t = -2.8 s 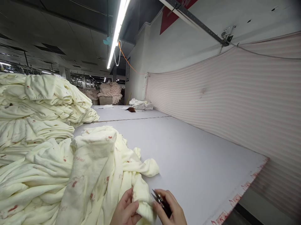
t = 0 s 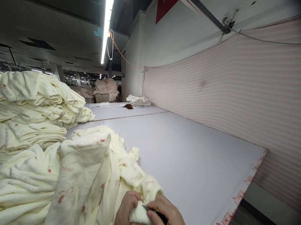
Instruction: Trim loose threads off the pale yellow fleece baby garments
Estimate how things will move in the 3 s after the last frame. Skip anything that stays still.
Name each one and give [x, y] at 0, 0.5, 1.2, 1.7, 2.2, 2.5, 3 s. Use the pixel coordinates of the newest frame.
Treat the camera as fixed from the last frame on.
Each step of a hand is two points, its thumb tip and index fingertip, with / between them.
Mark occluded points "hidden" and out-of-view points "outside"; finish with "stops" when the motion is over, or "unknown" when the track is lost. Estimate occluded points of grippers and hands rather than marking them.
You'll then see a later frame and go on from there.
black thread snips: hidden hidden [157, 200] [159, 206] [158, 208] stops

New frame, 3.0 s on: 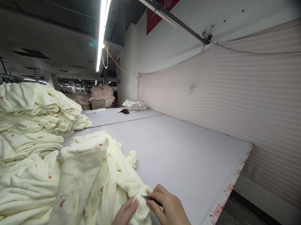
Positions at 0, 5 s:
black thread snips: [152, 200] [148, 189]
left hand: [138, 197]/[146, 196] [134, 210]/[140, 210]
right hand: [150, 200]/[147, 201] [147, 192]/[144, 190]

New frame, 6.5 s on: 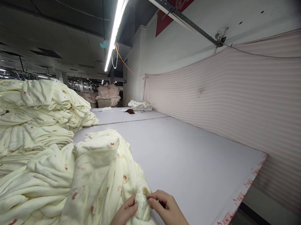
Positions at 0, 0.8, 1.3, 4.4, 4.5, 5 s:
black thread snips: [159, 202] [155, 206] [160, 191] hidden [148, 168] [143, 167]
pale yellow fleece baby garment: [134, 191] [135, 192] [137, 196] [117, 173] [119, 172] [124, 175]
left hand: [138, 204]/[145, 195] [140, 205]/[147, 198] [145, 215]/[147, 194] [118, 201]/[123, 188] [119, 198]/[124, 186] [126, 163]/[133, 158]
right hand: [149, 199]/[146, 203] [151, 206]/[147, 203] [152, 190]/[153, 189] unknown

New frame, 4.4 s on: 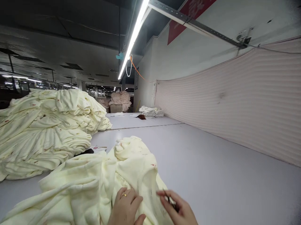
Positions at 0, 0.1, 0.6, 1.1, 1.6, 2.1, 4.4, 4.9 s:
black thread snips: hidden [169, 179] [165, 178] [163, 187] [164, 190] [163, 191] hidden hidden
pale yellow fleece baby garment: [136, 181] [138, 180] [147, 184] [146, 194] [145, 197] [145, 201] [129, 200] [136, 203]
left hand: [139, 211]/[143, 198] [139, 209]/[144, 196] [147, 171]/[154, 167] [150, 179]/[151, 183] [150, 185]/[151, 188] [152, 189]/[151, 195] [115, 207]/[117, 175] unknown

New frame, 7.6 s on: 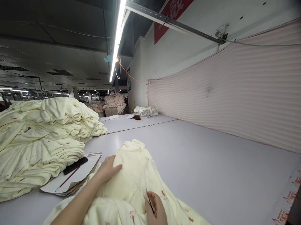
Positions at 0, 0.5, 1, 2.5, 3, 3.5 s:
black thread snips: [151, 204] [162, 173] [168, 202] [186, 210] [155, 180] [148, 185]
pale yellow fleece baby garment: [131, 186] [139, 175] [154, 188] [162, 203] [135, 183] [136, 193]
left hand: [124, 168]/[119, 159] [139, 200]/[144, 196] [146, 203]/[151, 204] [162, 190]/[162, 197] [151, 193]/[151, 192] [137, 173]/[138, 181]
right hand: [145, 197]/[146, 194] [157, 168]/[156, 163] [160, 198]/[161, 202] [174, 202]/[173, 202] [150, 174]/[147, 178] [144, 183]/[142, 180]

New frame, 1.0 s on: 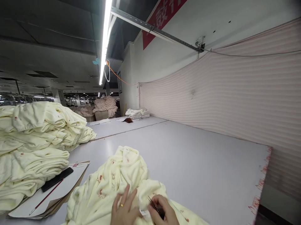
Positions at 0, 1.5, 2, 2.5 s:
black thread snips: [157, 208] [172, 215] [144, 186] [137, 193]
pale yellow fleece baby garment: [143, 195] [149, 211] [122, 193] [123, 204]
left hand: [134, 214]/[139, 214] [149, 198]/[150, 205] [139, 202]/[139, 200] [124, 181]/[125, 190]
right hand: [149, 206]/[150, 209] [161, 209]/[160, 209] [138, 181]/[135, 185] [132, 192]/[130, 189]

